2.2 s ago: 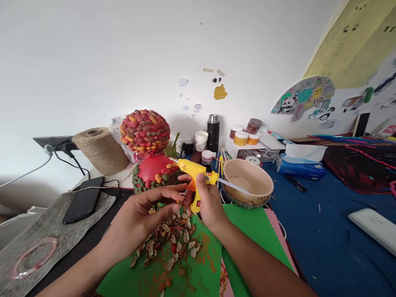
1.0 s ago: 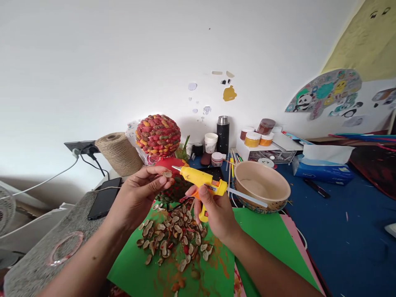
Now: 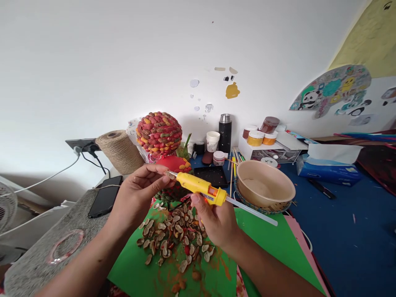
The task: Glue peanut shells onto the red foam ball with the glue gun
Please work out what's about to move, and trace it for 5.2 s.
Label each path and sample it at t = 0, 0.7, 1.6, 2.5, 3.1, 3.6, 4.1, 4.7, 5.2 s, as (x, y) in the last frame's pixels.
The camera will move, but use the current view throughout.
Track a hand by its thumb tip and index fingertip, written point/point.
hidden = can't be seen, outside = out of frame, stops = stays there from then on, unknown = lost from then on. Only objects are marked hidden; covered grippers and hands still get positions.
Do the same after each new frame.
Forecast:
right hand: (190, 192)/(190, 206) (189, 191)/(193, 208) (189, 191)/(196, 210) (190, 191)/(195, 210) (189, 193)/(193, 209) (189, 193)/(195, 212) (185, 194)/(190, 208) stops

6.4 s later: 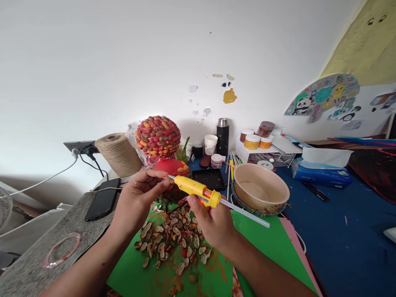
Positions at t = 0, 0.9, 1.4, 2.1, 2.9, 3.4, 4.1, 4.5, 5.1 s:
painted peanut shell: (170, 179) (169, 177) (166, 176) stops
left hand: (174, 180)/(167, 176) (173, 178)/(164, 175) (171, 177)/(162, 174) (170, 176)/(160, 173) stops

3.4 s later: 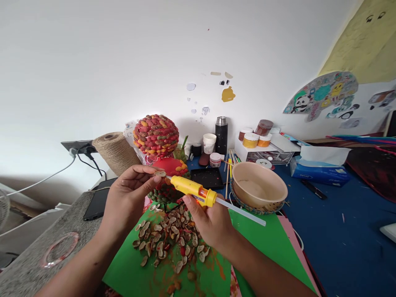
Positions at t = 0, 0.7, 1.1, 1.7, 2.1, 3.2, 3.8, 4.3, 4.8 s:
painted peanut shell: (160, 174) (162, 175) (162, 175) (161, 174) (160, 174) (149, 169) (141, 167) (155, 178) (159, 183)
left hand: (164, 175)/(154, 172) (167, 176)/(155, 173) (166, 176)/(155, 174) (165, 175)/(155, 173) (165, 175)/(153, 173) (152, 167)/(142, 166) (142, 168)/(139, 165) (152, 174)/(156, 176) (154, 178)/(163, 177)

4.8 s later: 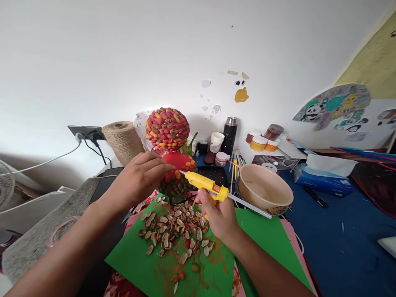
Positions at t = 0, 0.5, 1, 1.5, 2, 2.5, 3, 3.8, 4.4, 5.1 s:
yellow hot glue gun: (205, 184) (204, 184) (203, 184) (201, 185) (200, 185) (199, 186) (199, 186) (200, 186) (200, 185) (212, 178)
left hand: (167, 171)/(174, 170) (168, 172)/(175, 175) (170, 174)/(176, 176) (169, 174)/(177, 177) (166, 173)/(177, 175) (169, 172)/(175, 173) (173, 172)/(172, 171) (172, 174)/(174, 174) (173, 176)/(173, 178) (158, 172)/(159, 176)
right hand: (199, 188)/(198, 203) (200, 189)/(197, 203) (196, 189)/(194, 202) (194, 191)/(194, 206) (193, 191)/(194, 207) (192, 192)/(193, 208) (192, 192)/(193, 208) (192, 192)/(193, 208) (193, 191)/(191, 205) (206, 183)/(199, 193)

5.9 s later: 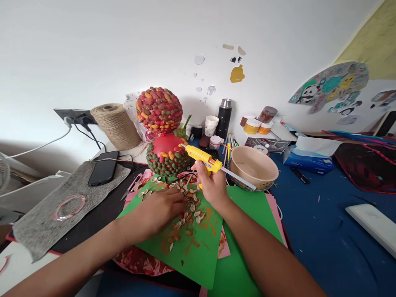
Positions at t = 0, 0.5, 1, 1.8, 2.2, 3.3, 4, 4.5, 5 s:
painted peanut shell: hidden hidden (182, 205) (169, 136) (172, 143) (175, 146) (176, 147) (191, 163) (191, 164)
left hand: (181, 208)/(182, 217) (185, 211)/(186, 217) (180, 206)/(187, 208) (171, 135)/(168, 135) (174, 143)/(171, 141) (178, 146)/(174, 145) (179, 146)/(174, 146) (194, 162)/(191, 161) (192, 162)/(189, 161)

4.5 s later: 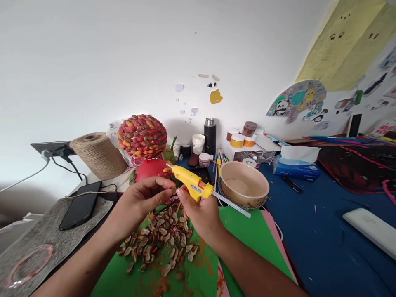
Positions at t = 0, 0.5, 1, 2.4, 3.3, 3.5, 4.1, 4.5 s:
painted peanut shell: (174, 191) (175, 192) (156, 175) (153, 173) (156, 175) (157, 180) hidden hidden
left hand: (176, 190)/(175, 187) (175, 190)/(174, 188) (157, 175)/(157, 173) (153, 173)/(151, 170) (156, 175)/(154, 173) (158, 181)/(155, 177) (170, 220)/(184, 190) (173, 224)/(188, 196)
right hand: (175, 188)/(178, 192) (174, 188)/(179, 196) (184, 189)/(172, 200) (180, 192)/(172, 204) (183, 189)/(180, 209) (192, 182)/(177, 199) (198, 176)/(173, 187) (197, 176)/(174, 184)

